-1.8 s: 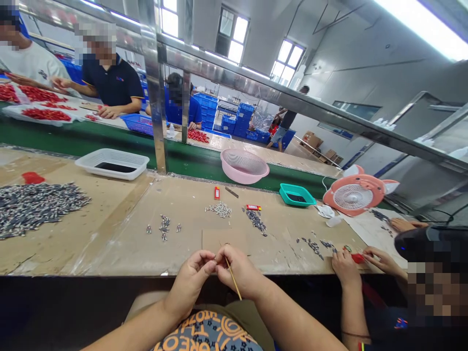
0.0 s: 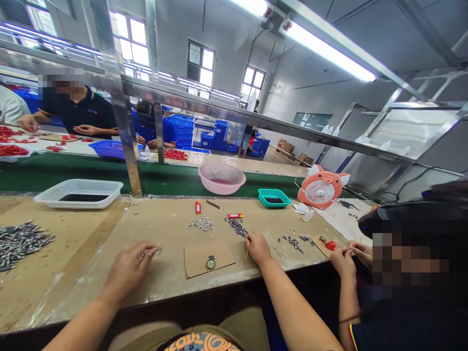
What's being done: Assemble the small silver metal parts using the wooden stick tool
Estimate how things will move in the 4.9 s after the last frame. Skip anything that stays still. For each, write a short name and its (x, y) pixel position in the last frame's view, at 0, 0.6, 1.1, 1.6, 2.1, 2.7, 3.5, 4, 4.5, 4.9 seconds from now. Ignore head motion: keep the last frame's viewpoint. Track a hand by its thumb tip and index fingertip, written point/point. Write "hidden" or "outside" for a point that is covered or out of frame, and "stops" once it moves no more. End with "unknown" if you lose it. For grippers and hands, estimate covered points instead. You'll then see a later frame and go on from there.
thin wooden stick: (248, 250) (247, 250) (245, 249) (214, 281) (229, 267) (226, 263) (227, 267) (228, 271) (228, 265) (226, 266)
small dark gray part: hidden hidden (242, 234) (201, 259) (196, 266) stops
left hand: (158, 251)/(159, 252) (203, 272)/(206, 263) (213, 270)/(216, 267) (202, 262)/(202, 259) (193, 265)/(195, 266) (196, 265)/(198, 268) stops
right hand: (247, 240)/(245, 241) (247, 242)/(246, 240) (241, 237)/(240, 239) (208, 261)/(202, 261) (220, 263)/(218, 267) (218, 261)/(214, 268) (215, 265)/(211, 271) (220, 268)/(218, 272) (216, 263)/(211, 270) (213, 264)/(209, 270)

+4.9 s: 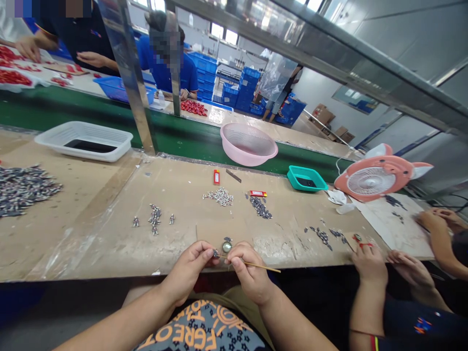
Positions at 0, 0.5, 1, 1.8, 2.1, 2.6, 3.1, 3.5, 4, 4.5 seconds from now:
thin wooden stick: (251, 264) (251, 267) (246, 257) (252, 262) (255, 264) (254, 265) (253, 269) (254, 244) (231, 211) (231, 211)
right hand: (235, 259)/(228, 263) (237, 261)/(230, 265) (239, 252)/(237, 257) (236, 257)/(230, 262) (237, 259)/(232, 264) (237, 260)/(231, 264) (234, 262)/(227, 265) (240, 226)/(234, 223) (230, 203)/(229, 203) (233, 205)/(228, 203)

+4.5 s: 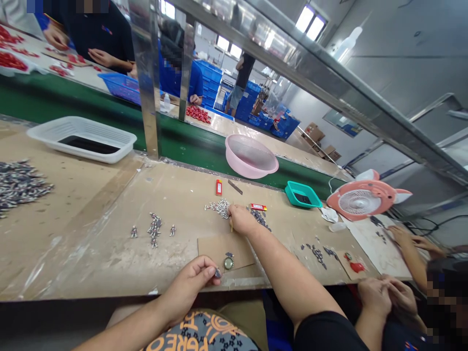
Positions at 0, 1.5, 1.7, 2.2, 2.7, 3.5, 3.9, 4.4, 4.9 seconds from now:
thin wooden stick: (232, 223) (233, 295) (238, 304) (238, 301) (257, 279) (261, 233) (260, 262) (256, 275) (249, 278)
small dark gray part: (217, 273) (213, 273) (215, 279) (216, 279) (182, 247) hidden hidden hidden hidden
small silver metal part: hidden (217, 273) (219, 281) (219, 278) (185, 249) hidden hidden hidden hidden
small dark gray part: hidden hidden hidden hidden hidden hidden (253, 244) (222, 267) (219, 271)
left hand: (215, 267)/(215, 274) (214, 274)/(213, 273) (214, 278)/(212, 275) (215, 287)/(217, 280) (186, 253)/(182, 244) (178, 247)/(180, 239) (226, 264)/(227, 253) (222, 266)/(220, 264) (217, 266)/(217, 268)
right hand: (234, 217)/(229, 214) (222, 282)/(217, 283) (219, 288)/(219, 281) (222, 280)/(221, 278) (250, 256)/(249, 252) (263, 225)/(261, 224) (257, 243)/(256, 243) (244, 265)/(239, 260) (243, 275)/(237, 272)

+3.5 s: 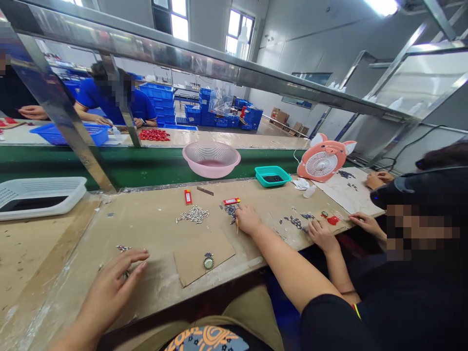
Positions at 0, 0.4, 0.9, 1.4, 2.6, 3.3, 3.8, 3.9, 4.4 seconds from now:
thin wooden stick: (238, 224) (231, 250) (228, 263) (226, 269) (219, 269) (232, 278) (228, 271) (226, 271) (224, 274)
small dark gray part: hidden (221, 236) (193, 268) stops
left hand: (146, 267)/(149, 259) (193, 263)/(195, 254) (191, 267)/(191, 266) (189, 270)/(191, 271) stops
right hand: (237, 216)/(236, 216) (224, 234)/(225, 235) (215, 258)/(210, 255) (220, 268)/(214, 268) (212, 270)/(204, 275) (222, 275)/(214, 274) (218, 270)/(210, 275) (215, 272)/(206, 277) (213, 273)/(203, 277)

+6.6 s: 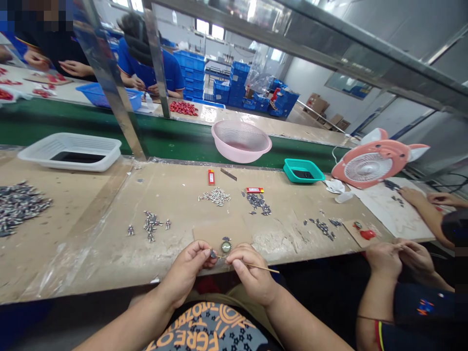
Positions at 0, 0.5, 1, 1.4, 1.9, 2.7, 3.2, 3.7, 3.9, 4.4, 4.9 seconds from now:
thin wooden stick: (249, 265) (251, 268) (248, 268) (249, 269) (249, 270) (263, 264) (208, 210) (200, 205) (197, 203) (243, 253) (243, 290)
small dark gray part: (213, 254) (214, 256) (214, 255) (213, 255) (213, 255) (215, 258) (214, 257) (206, 258) (212, 256) (211, 253) (214, 275)
small silver metal part: hidden hidden hidden hidden hidden hidden hidden hidden hidden (223, 244) (217, 274)
left hand: (211, 249)/(212, 254) (212, 250)/(213, 254) (212, 249)/(212, 255) (212, 250)/(212, 254) (212, 250)/(212, 255) (213, 252)/(213, 256) (210, 252)/(211, 257) (209, 251)/(210, 258) (209, 251)/(210, 257) (209, 252)/(209, 253) (212, 274)/(213, 273)
right hand: (236, 261)/(227, 263) (238, 262)/(230, 263) (240, 262)/(233, 262) (237, 265)/(229, 266) (237, 265)/(228, 267) (241, 246)/(231, 244) (203, 201)/(202, 201) (195, 193)/(194, 194) (190, 193)/(192, 193) (222, 247)/(224, 246) (221, 279)/(225, 276)

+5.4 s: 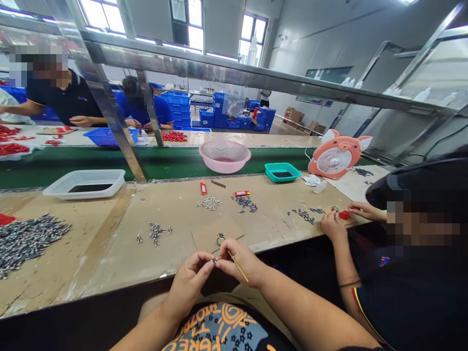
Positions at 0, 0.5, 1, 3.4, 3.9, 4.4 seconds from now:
thin wooden stick: (238, 265) (239, 264) (252, 228) hidden (256, 231) (242, 242)
small dark gray part: (214, 260) (213, 261) (161, 230) hidden hidden hidden
small silver metal part: (216, 260) (215, 264) (164, 230) hidden hidden hidden
small translucent glue bottle: (320, 187) (320, 187) (320, 187) (315, 182) (248, 223) (234, 238)
left hand: (214, 263)/(215, 262) (214, 258)/(210, 247) (163, 230)/(163, 228) unknown
right hand: (217, 265)/(221, 260) (220, 260)/(222, 261) (247, 221)/(245, 220) (311, 181)/(315, 179) (249, 228)/(248, 214) (236, 242)/(233, 234)

